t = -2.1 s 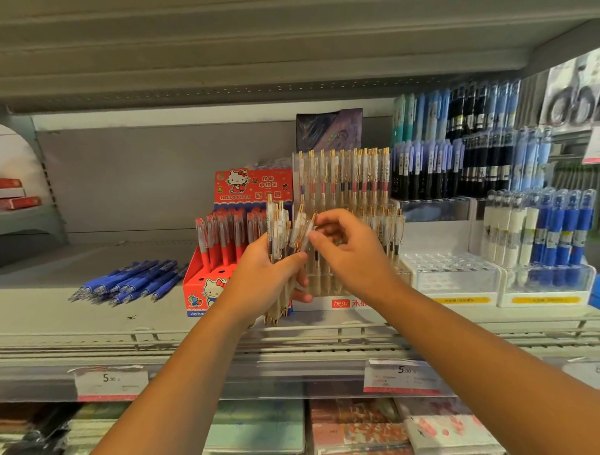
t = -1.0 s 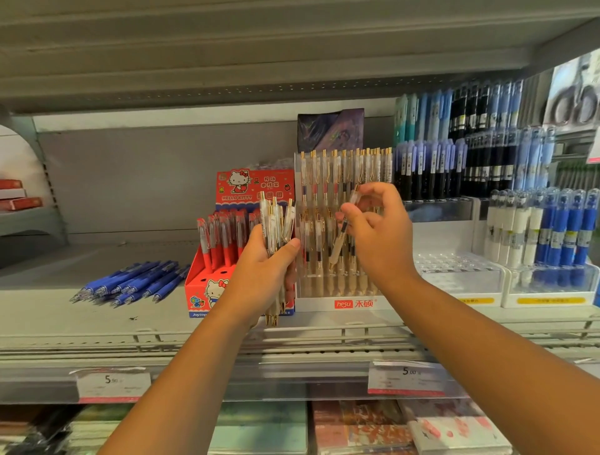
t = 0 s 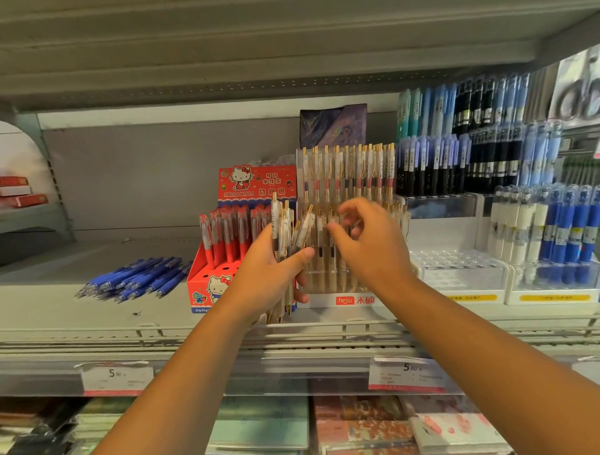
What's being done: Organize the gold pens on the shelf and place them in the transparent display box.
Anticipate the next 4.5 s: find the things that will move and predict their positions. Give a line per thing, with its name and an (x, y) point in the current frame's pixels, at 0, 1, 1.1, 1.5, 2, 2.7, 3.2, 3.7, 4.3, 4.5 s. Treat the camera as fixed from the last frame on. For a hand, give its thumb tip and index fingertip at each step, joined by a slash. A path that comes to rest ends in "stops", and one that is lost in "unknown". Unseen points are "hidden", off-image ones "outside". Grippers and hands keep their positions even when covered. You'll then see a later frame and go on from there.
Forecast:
clear gold pen: hidden (359, 215) (359, 218) (345, 248) (345, 251) hidden hidden hidden hidden hidden
clear gold pen: hidden hidden hidden hidden hidden (309, 263) (352, 224) (363, 234) (356, 250) (356, 252)
left hand: (312, 247)/(308, 229) (299, 234)/(305, 242) (300, 233)/(305, 244) (299, 235)/(302, 229) (306, 243)/(309, 246) (315, 246)/(320, 242) (302, 236)/(312, 246) (300, 237)/(314, 240) (298, 231)/(312, 232) (298, 230)/(313, 228)
right hand: (331, 220)/(337, 207) (371, 190)/(376, 168) (370, 192)/(373, 171) (342, 226)/(342, 209) (343, 232)/(350, 201) (306, 264)/(302, 237) (371, 197)/(381, 175) (372, 205)/(369, 182) (361, 225)/(359, 212) (357, 221)/(360, 206)

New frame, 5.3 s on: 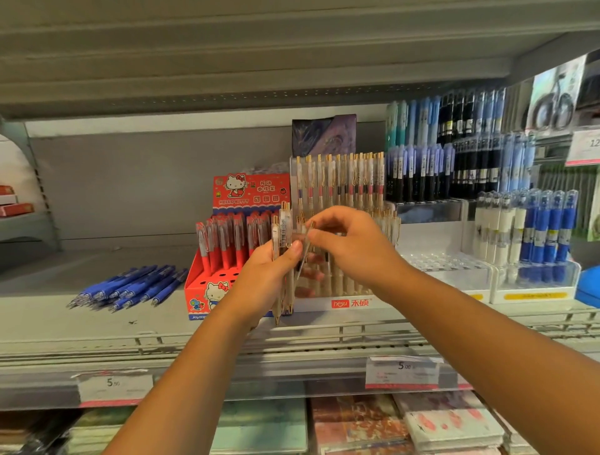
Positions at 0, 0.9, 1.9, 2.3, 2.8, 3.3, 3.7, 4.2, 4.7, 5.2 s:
clear gold pen: (302, 258) (362, 252) hidden hidden hidden hidden hidden hidden hidden hidden
clear gold pen: hidden hidden (311, 250) (342, 240) (381, 232) (374, 254) hidden hidden hidden hidden
clear gold pen: hidden hidden hidden hidden hidden (298, 250) (301, 251) (313, 254) (386, 227) (384, 252)
clear gold pen: hidden hidden hidden hidden hidden (277, 266) (280, 266) (282, 269) (283, 271) (305, 275)
left hand: (300, 240)/(314, 240) (294, 250)/(303, 253) (310, 253)/(318, 244) (301, 245)/(314, 247) (294, 257)/(305, 256) (299, 249)/(312, 247) (301, 252)/(313, 245) (306, 253)/(318, 244) (288, 242)/(309, 261) (306, 254)/(316, 249)
right hand: (308, 230)/(305, 227) (362, 221)/(357, 210) (313, 234)/(312, 222) (350, 218)/(344, 197) (387, 204)/(387, 187) (375, 233)/(372, 219) (355, 213)/(359, 206) (318, 230)/(326, 218) (393, 202)/(390, 179) (387, 227)/(381, 211)

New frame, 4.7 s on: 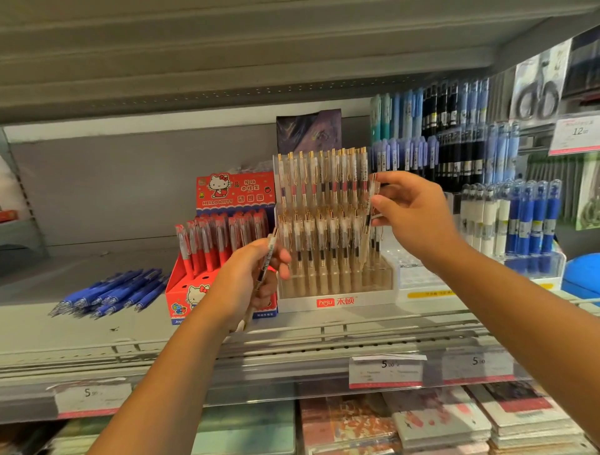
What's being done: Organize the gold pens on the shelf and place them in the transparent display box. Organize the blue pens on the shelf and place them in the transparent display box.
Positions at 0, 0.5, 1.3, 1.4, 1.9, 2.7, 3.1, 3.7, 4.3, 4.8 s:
clear gold pen: (368, 223) (369, 248) hidden hidden hidden hidden hidden hidden hidden hidden
clear gold pen: (262, 272) (285, 275) (352, 227) (364, 225) (394, 217) (382, 250) hidden hidden hidden hidden
left hand: (268, 242)/(290, 260) (287, 254)/(296, 249) (373, 208)/(354, 204) (381, 210)/(360, 200) (350, 261)/(346, 198) (348, 247)/(347, 189) (227, 281)/(222, 245) (45, 290)/(49, 279) (113, 285)/(105, 291) (100, 291)/(82, 292)
right hand: (375, 198)/(371, 174) (370, 223)/(365, 207) (349, 236)/(363, 209) (359, 233)/(372, 196) (387, 223)/(401, 173) (378, 246)/(390, 201) (251, 269)/(252, 237) (76, 281)/(91, 271) (124, 282)/(135, 283) (122, 285)/(126, 283)

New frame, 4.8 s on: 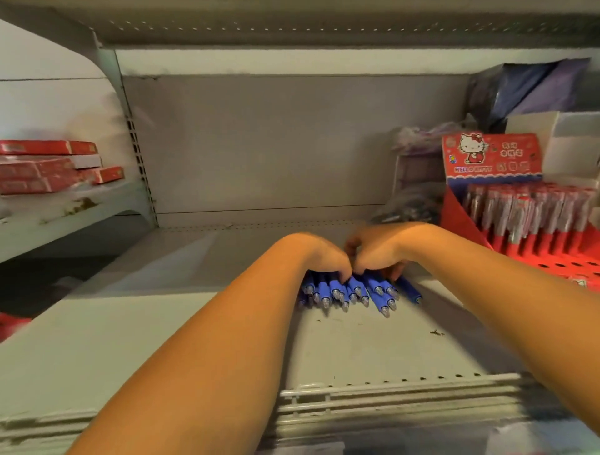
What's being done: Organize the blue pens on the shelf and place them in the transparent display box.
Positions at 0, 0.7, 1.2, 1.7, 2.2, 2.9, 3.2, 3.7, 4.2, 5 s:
bunch of blue pens: (324, 284) (328, 284) (312, 267) (356, 209) outside outside outside outside outside outside
blue pen: hidden hidden (377, 256) (439, 184) outside outside outside outside outside outside
left hand: (339, 277)/(329, 279) (340, 287)/(335, 304) (315, 279)/(320, 274) (372, 218)/(369, 218) outside outside outside outside outside outside
right hand: (354, 269)/(347, 267) (353, 271)/(371, 268) (365, 245)/(380, 255) (436, 192)/(420, 190) outside outside outside outside outside outside

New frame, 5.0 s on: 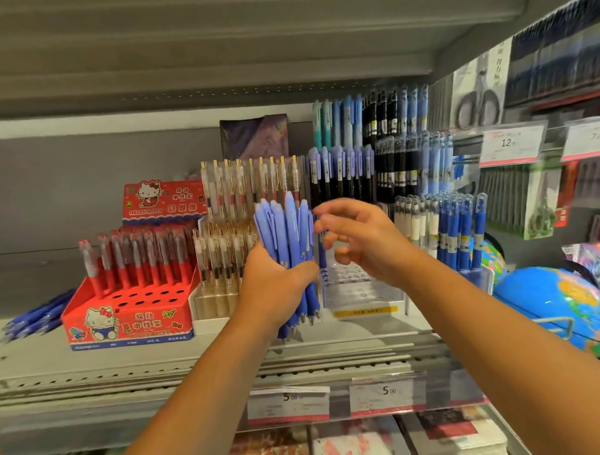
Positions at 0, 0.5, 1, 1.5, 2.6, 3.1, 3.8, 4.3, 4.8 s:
blue pen: hidden (314, 252) (342, 218) (334, 239) hidden (332, 240) stops
blue pen: hidden hidden hidden hidden (314, 246) (342, 232) (344, 234) (343, 239) (341, 241)
left hand: (312, 266)/(306, 246) (308, 259)/(306, 243) (308, 259)/(299, 249) (313, 262)/(305, 253) (324, 258)/(317, 236) (310, 257)/(302, 252) (314, 259)/(307, 249) (317, 261)/(308, 251) (317, 259)/(308, 234)
right hand: (318, 222)/(313, 214) (315, 244)/(308, 233) (350, 200)/(355, 176) (346, 233)/(336, 209) (313, 234)/(310, 228) (342, 204)/(354, 185) (338, 212)/(346, 197) (340, 216)/(351, 201) (306, 236)/(309, 229)

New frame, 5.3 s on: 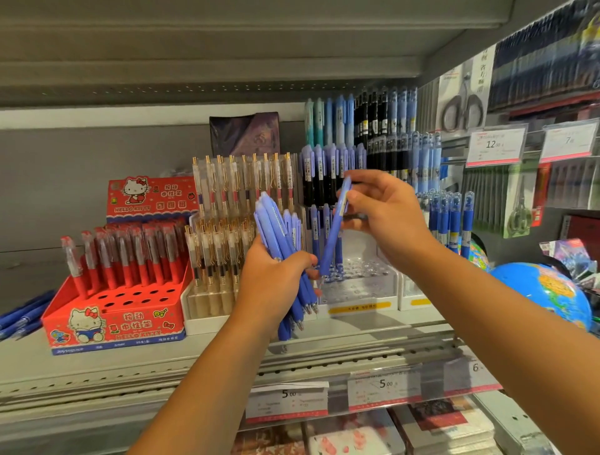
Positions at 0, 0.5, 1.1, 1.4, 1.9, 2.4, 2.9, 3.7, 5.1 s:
blue pen: (336, 226) (352, 220) (346, 238) stops
blue pen: hidden hidden hidden hidden hidden (313, 245) (362, 215) (360, 233) (360, 234)
blue pen: hidden hidden hidden hidden hidden hidden hidden (303, 254) (366, 217)
right hand: (349, 194)/(343, 176) (365, 197)/(351, 179) (338, 214)/(344, 194) (350, 218)/(349, 198) (328, 206)/(332, 197) (312, 230)/(314, 216) (366, 185)/(364, 165) (371, 221)/(364, 188) (378, 179)/(365, 166)

